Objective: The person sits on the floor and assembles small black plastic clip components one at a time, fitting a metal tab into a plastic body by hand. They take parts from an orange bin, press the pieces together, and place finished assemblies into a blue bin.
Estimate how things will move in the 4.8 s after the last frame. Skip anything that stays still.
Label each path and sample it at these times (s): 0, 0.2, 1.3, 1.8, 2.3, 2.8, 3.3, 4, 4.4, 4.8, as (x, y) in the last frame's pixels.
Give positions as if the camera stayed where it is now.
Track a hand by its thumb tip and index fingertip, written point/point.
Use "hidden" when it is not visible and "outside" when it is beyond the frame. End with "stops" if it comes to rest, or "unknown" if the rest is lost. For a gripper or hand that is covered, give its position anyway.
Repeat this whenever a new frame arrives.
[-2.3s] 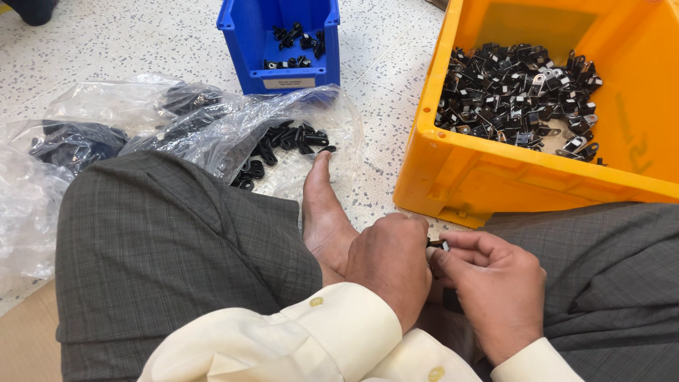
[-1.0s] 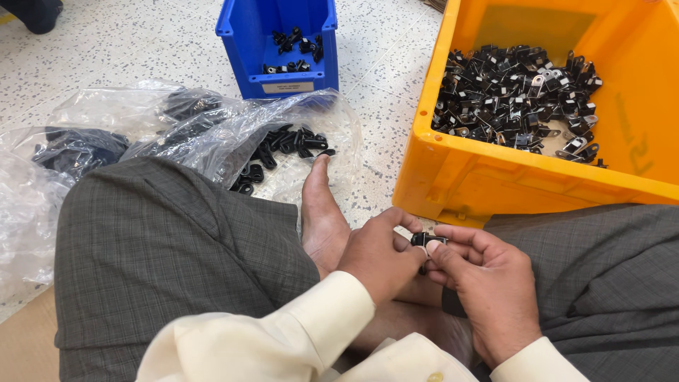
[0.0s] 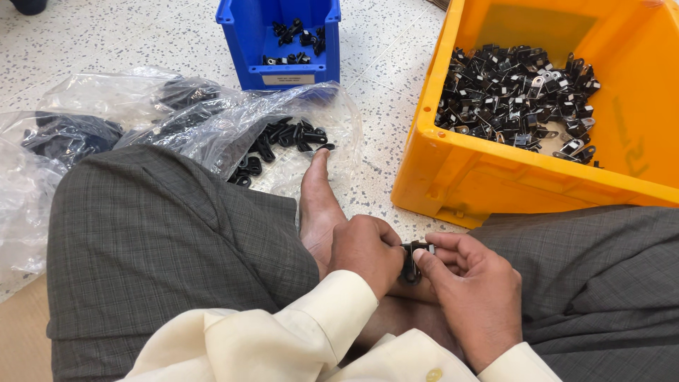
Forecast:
black clip assembly with metal tab: (417, 256) (417, 256) (409, 242) (408, 247) (413, 238) (424, 245) (417, 255) (415, 254) (422, 249) (417, 239)
left hand: (399, 248)/(396, 246) (397, 241)/(397, 244) (407, 258)/(396, 227) (411, 267)/(399, 238) (418, 260)/(399, 244) (424, 263)/(412, 240) (419, 273)/(407, 251) (412, 274)/(400, 253) (413, 265)/(410, 239) (418, 258)/(413, 232)
right hand: (423, 255)/(432, 242) (419, 252)/(428, 238) (426, 245)/(422, 240) (423, 246)/(424, 236) (426, 244)/(431, 228) (450, 241)/(441, 252) (439, 251)/(429, 259) (442, 252)/(434, 259) (442, 251)/(444, 256) (436, 256)/(426, 257)

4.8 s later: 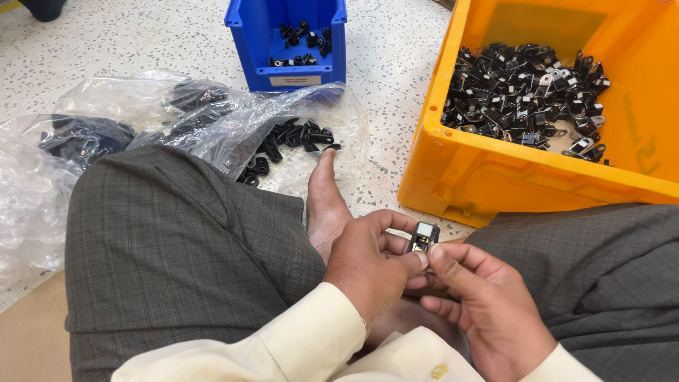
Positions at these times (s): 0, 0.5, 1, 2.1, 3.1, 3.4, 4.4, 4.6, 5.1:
black clip assembly with metal tab: (423, 238) (417, 236) (406, 232) (419, 235) (415, 232) (420, 240) (424, 233) (436, 228) (421, 230)
left hand: (425, 257)/(420, 231) (411, 252)/(410, 211) (412, 253)/(404, 225) (425, 237)/(412, 224) (417, 231)/(395, 225) (424, 236)/(402, 229) (439, 235)/(418, 231) (438, 224)/(414, 224) (426, 221)/(404, 225)
right hand: (443, 255)/(433, 257) (433, 256)/(434, 249) (426, 258)/(419, 255) (447, 243)/(448, 244) (443, 250)/(430, 251) (439, 250)/(429, 255) (449, 214)/(460, 227) (479, 211)/(478, 219) (452, 225)/(444, 229)

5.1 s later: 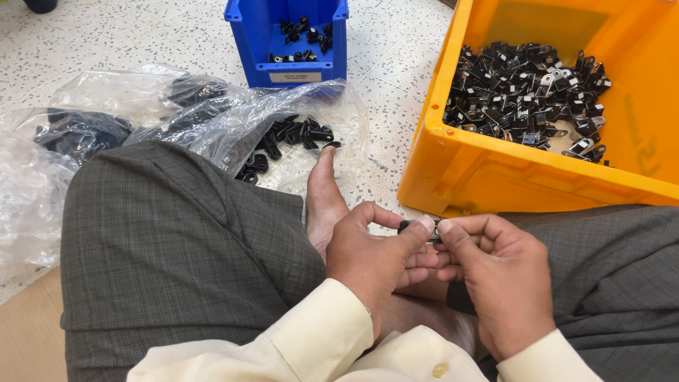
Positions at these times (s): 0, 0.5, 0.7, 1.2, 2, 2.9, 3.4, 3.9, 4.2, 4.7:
black clip assembly with metal tab: (420, 229) (427, 229) (426, 226) (442, 225) hidden hidden hidden hidden hidden hidden
black clip with metal tab: hidden hidden hidden hidden hidden hidden (525, 73) (531, 122) (472, 200) (445, 238)
black oval clip cover: hidden hidden hidden hidden hidden hidden (374, 141) (412, 168) (432, 234) (428, 256)
left hand: (426, 220)/(403, 224) (425, 250)/(412, 214) (424, 235)/(418, 221) (430, 218)/(425, 219) (285, 173)/(279, 163) (269, 175)/(269, 166) (379, 158)/(384, 132) (404, 183)/(403, 166) (421, 234)/(416, 215) (415, 249)/(403, 239)
right hand: (451, 225)/(443, 228) (454, 233)/(440, 230) (454, 231)/(439, 232) (471, 203)/(443, 221) (476, 67)/(473, 73) (457, 165)/(446, 155) (538, 81)/(541, 61) (554, 121)/(548, 113) (486, 212)/(487, 184) (437, 247)/(440, 220)

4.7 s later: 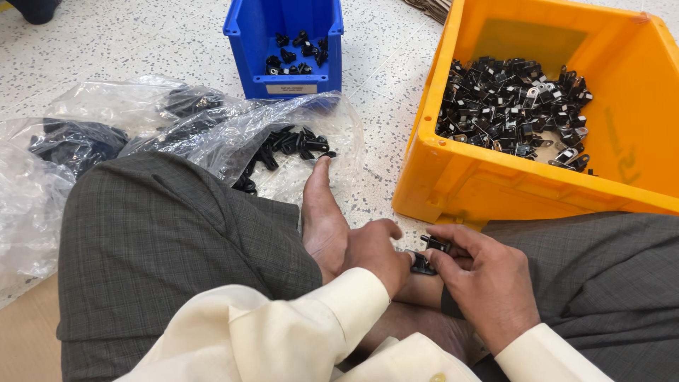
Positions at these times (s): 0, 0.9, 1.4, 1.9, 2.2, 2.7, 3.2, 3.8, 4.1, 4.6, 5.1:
black clip with metal tab: (439, 245) (434, 245) (435, 243) (420, 225) (418, 233) (409, 231) (430, 234) (420, 229) (425, 226) (410, 219) (414, 222)
black oval clip cover: (422, 263) (425, 251) (419, 237) (413, 224) (412, 234) (403, 231) (421, 231) (413, 229) (416, 224) (403, 217) (407, 220)
left hand: (410, 257)/(398, 247) (408, 243)/(407, 245) (417, 248)/(413, 240) (417, 237)/(408, 211) (412, 239)/(403, 219) (412, 249)/(396, 221) (431, 251)/(420, 219) (419, 245)/(421, 206) (424, 242)/(423, 208) (417, 235)/(405, 206) (422, 234)/(407, 204)
right hand: (431, 254)/(434, 227) (431, 255)/(441, 234) (430, 250)/(435, 235) (435, 234)/(430, 225) (432, 232)/(430, 229) (433, 228)/(425, 222) (446, 227)/(432, 237) (436, 240)/(433, 234) (441, 235)/(432, 248) (435, 243)/(429, 238) (437, 236)/(428, 233)

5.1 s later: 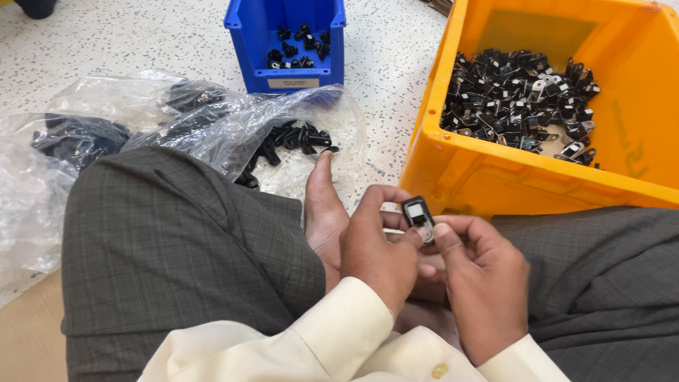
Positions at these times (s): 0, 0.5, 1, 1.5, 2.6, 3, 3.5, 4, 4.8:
black clip with metal tab: (418, 218) (427, 234) (427, 227) (426, 234) (440, 223) (429, 223) (423, 234) (420, 232) (424, 227)
black oval clip cover: (411, 215) (411, 228) (409, 223) (408, 232) (430, 222) (418, 222) (424, 226) (423, 224) (416, 232)
left hand: (426, 229)/(411, 199) (428, 232)/(418, 213) (425, 230)/(412, 215) (427, 240)/(416, 223) (437, 224)/(428, 225) (433, 229)/(417, 222) (416, 230)/(415, 236) (408, 235)/(404, 240) (417, 243)/(409, 224)
right hand: (441, 231)/(431, 228) (447, 240)/(442, 239) (446, 234)/(441, 232) (456, 234)/(449, 232) (478, 219)/(458, 232) (451, 240)/(441, 236) (444, 228)/(438, 227) (425, 248)/(426, 238) (448, 229)/(439, 226)

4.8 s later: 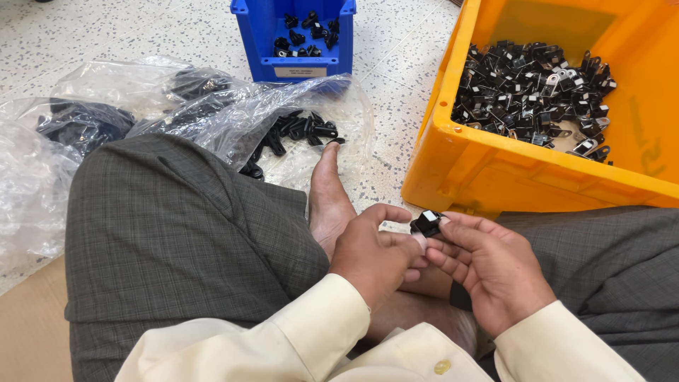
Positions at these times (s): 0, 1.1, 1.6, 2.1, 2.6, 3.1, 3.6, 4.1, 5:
black clip with metal tab: hidden hidden hidden (528, 96) (477, 178) (466, 190) (458, 218) (482, 216) (460, 235)
black oval clip cover: hidden hidden hidden (409, 149) (434, 188) (440, 196) (446, 237) (451, 238) (450, 251)
left hand: (421, 238)/(414, 218) (281, 173)/(281, 167) (283, 167)/(281, 157) (390, 145)/(397, 142) (428, 193)/(423, 170) (432, 204)/(425, 191) (448, 237)/(443, 220) (446, 236)/(440, 222) (435, 217)/(438, 234)
right hand: (454, 224)/(445, 222) (331, 119)/(298, 136) (397, 144)/(390, 131) (552, 95)/(541, 92) (509, 179)/(502, 177) (483, 202)/(476, 190) (470, 217)/(470, 214) (501, 214)/(498, 202) (464, 243)/(471, 218)

